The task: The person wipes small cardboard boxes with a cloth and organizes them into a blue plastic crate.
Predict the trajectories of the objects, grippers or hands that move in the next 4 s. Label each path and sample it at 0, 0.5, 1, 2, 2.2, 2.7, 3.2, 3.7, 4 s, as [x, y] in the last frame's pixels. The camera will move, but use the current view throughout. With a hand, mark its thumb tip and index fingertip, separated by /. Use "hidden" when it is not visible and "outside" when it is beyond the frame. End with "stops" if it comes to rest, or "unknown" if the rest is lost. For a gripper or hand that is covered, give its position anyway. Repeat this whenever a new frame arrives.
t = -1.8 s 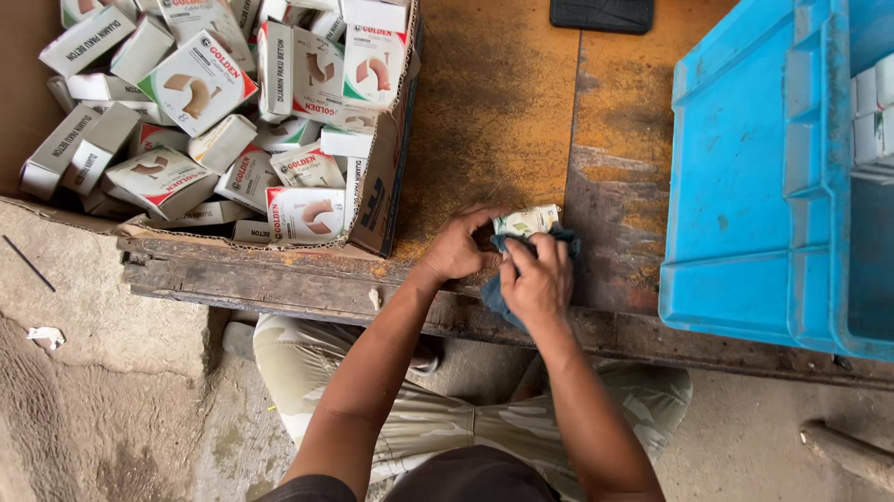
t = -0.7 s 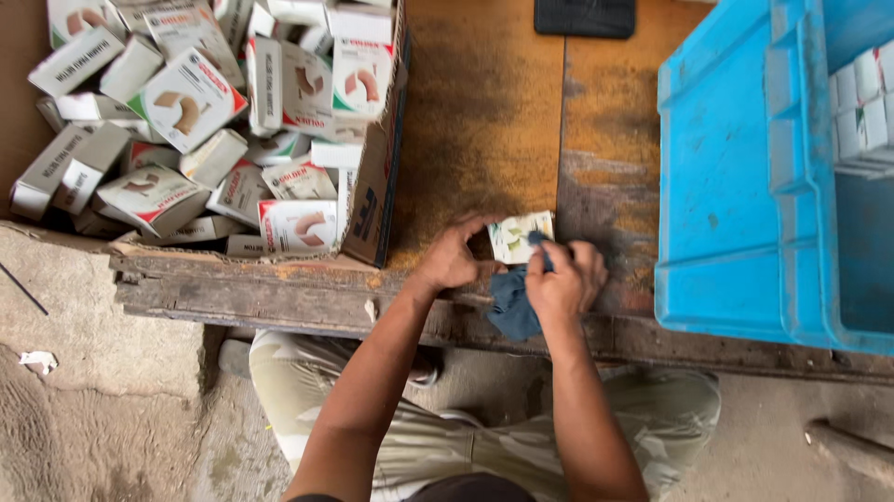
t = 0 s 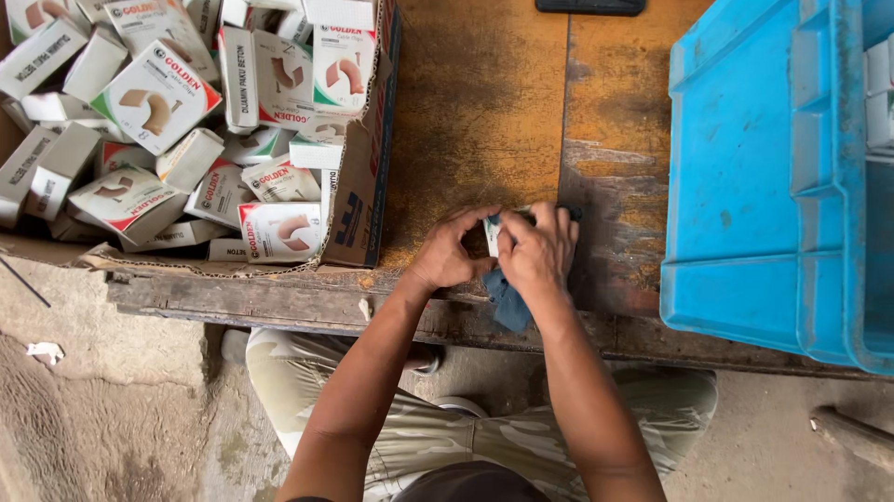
dark blue cloth: [511, 296] [516, 291] [528, 297] [546, 264] [542, 288] [539, 296] [510, 293] [508, 294] [514, 290]
right hand: [507, 230]/[506, 223] [512, 258]/[508, 249] [548, 250]/[549, 247] [536, 233]/[538, 217] [532, 262]/[540, 248] [572, 257]/[572, 246] [518, 245]/[521, 232] [529, 237]/[526, 230] [545, 228]/[542, 224]

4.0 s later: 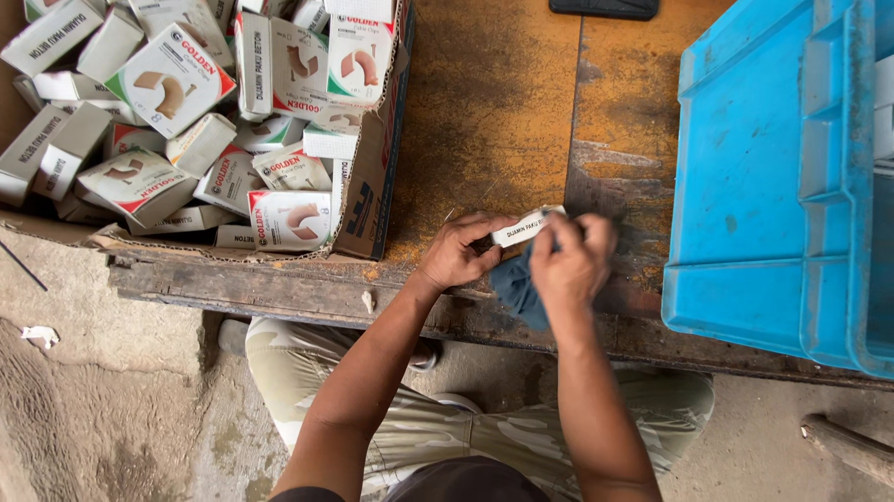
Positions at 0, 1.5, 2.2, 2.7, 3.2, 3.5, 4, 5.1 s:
small white cardboard box: [528, 226] [520, 222] [522, 231] [522, 235] [521, 238] [519, 240] [510, 239] [507, 244]
dark blue cloth: [520, 286] [522, 268] [531, 250] [532, 287] [545, 250] [537, 288] [523, 293] [519, 287]
left hand: [501, 246]/[514, 220] [500, 270]/[503, 210] [500, 271]/[506, 210] [501, 272]/[511, 218] [498, 271]/[511, 236] [497, 269]/[512, 236] [499, 266]/[512, 228] [505, 273]/[510, 217]
right hand: [552, 225]/[550, 221] [507, 243]/[508, 226] [508, 267]/[506, 252] [552, 252]/[553, 240] [526, 263]/[527, 254] [538, 241]/[544, 226] [536, 233]/[550, 216] [526, 258]/[521, 251]

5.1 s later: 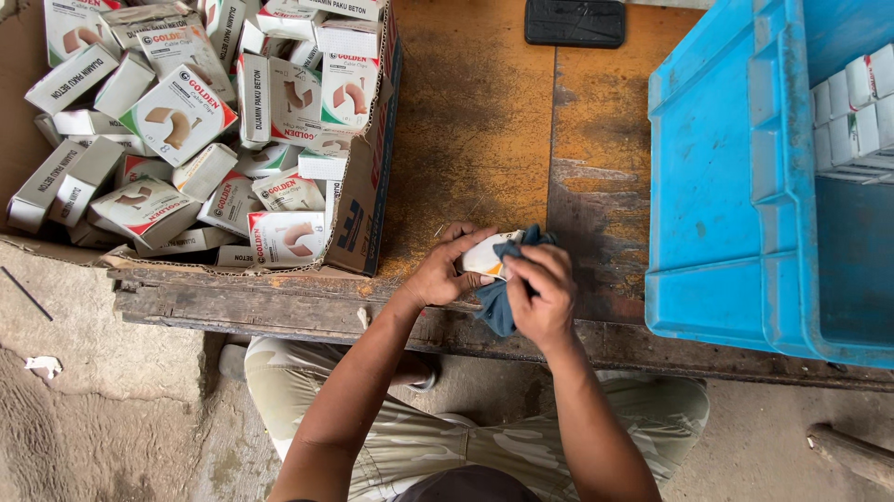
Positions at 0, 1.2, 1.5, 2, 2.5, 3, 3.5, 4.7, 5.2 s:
small white cardboard box: [492, 255] [516, 240] [505, 242] [511, 249] [517, 246] [526, 239] [510, 250] [484, 243] [483, 241]
dark blue cloth: [503, 296] [492, 285] [503, 295] [504, 288] [512, 289] [518, 273] [497, 291] [491, 294] [501, 291]
left hand: [491, 283]/[493, 230] [495, 272]/[499, 244] [494, 269]/[495, 237] [510, 266]/[516, 237] [507, 265]/[508, 241] [501, 265]/[503, 242] [504, 265]/[504, 239] [470, 243]/[467, 219] [466, 248]/[465, 213]
right hand: [509, 267]/[503, 260] [490, 278]/[481, 271] [542, 241]/[537, 234] [534, 248]/[537, 231] [547, 248]/[551, 229] [503, 271]/[495, 256] [537, 255]/[528, 244] [507, 281]/[499, 270] [509, 267]/[501, 256]

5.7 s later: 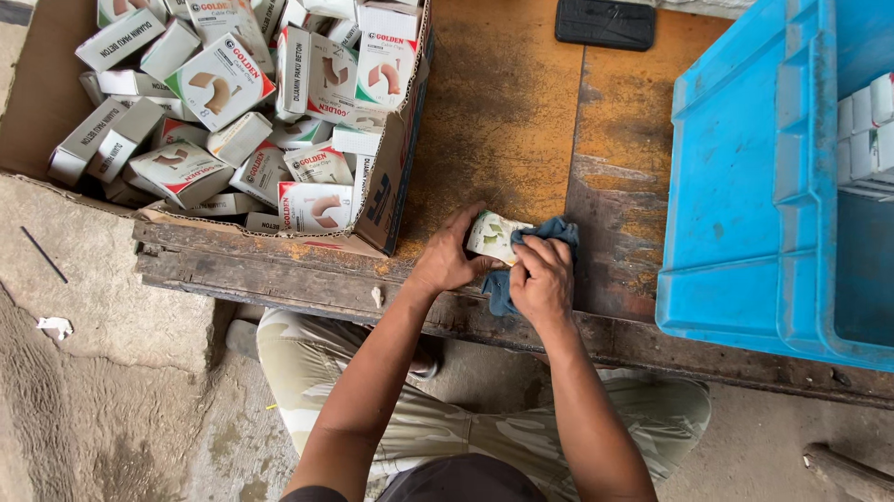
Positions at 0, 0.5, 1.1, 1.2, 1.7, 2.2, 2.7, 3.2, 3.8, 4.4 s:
dark blue cloth: [525, 268] [525, 277] [566, 252] stops
left hand: [498, 265]/[483, 206] [493, 268]/[487, 214] [494, 258]/[480, 204] [496, 261]/[477, 204] [496, 252]/[480, 214] [496, 253]/[481, 222] [490, 256]/[477, 222] [491, 254]/[477, 224] [488, 252]/[477, 223] [502, 269]/[477, 208]
right hand: [521, 257]/[514, 246] [536, 259]/[528, 250] [511, 265]/[524, 216] [508, 258]/[526, 224] [508, 252]/[524, 225] [511, 249]/[522, 232] [511, 232]/[521, 218] [507, 235]/[515, 216] [508, 235]/[514, 216] [522, 240]/[523, 218]

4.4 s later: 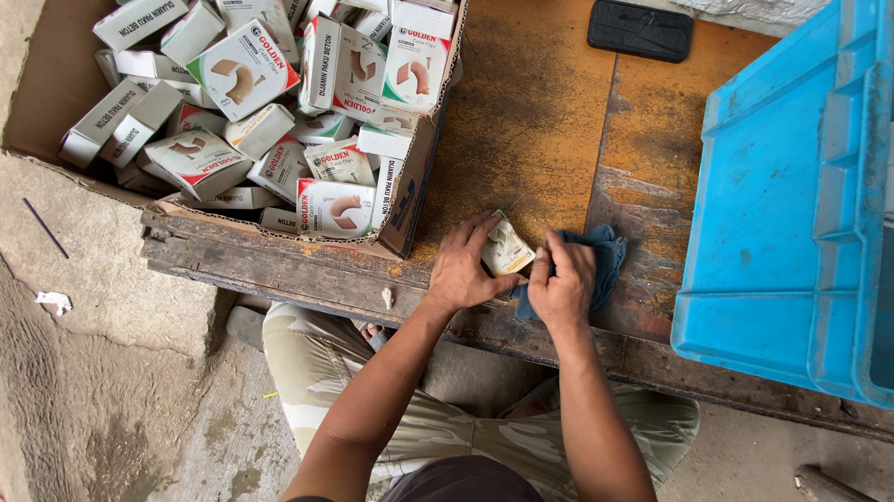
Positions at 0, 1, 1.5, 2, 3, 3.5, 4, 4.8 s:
dark blue cloth: [592, 269] [533, 306] [534, 304] [530, 303] [534, 300] [532, 309] [535, 304] [533, 300]
left hand: [521, 279]/[500, 216] [507, 281]/[512, 243] [511, 282]/[509, 248] [510, 282]/[508, 250] [513, 284]/[511, 250] [511, 284]/[515, 258] stops
right hand: [543, 251]/[547, 229] [520, 247]/[522, 244] [524, 238]/[528, 235] [522, 248]/[529, 244] [530, 242]/[534, 236] [527, 265]/[533, 259] [530, 245]/[536, 240] [537, 236]/[544, 232]

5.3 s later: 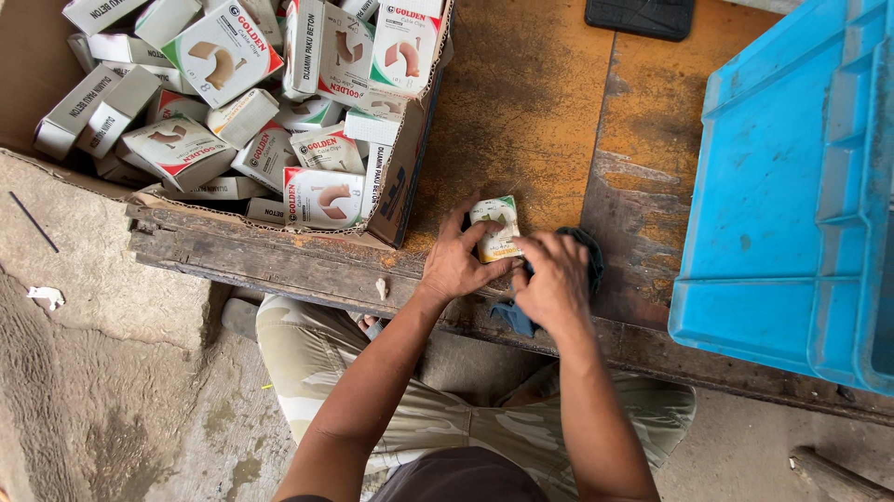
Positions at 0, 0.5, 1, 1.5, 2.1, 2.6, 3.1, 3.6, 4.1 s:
small white cardboard box: [496, 229] [510, 236] [502, 231] [505, 222] [862, 92] hidden outside outside outside
left hand: [509, 258]/[498, 228] [506, 256]/[494, 207] [505, 252]/[492, 210] [505, 250]/[482, 207] [806, 174]/[778, 32] unknown
right hand: [521, 271]/[517, 242] [534, 264]/[539, 237] [512, 259]/[523, 223] [512, 250]/[530, 222] [865, 168]/outside unknown

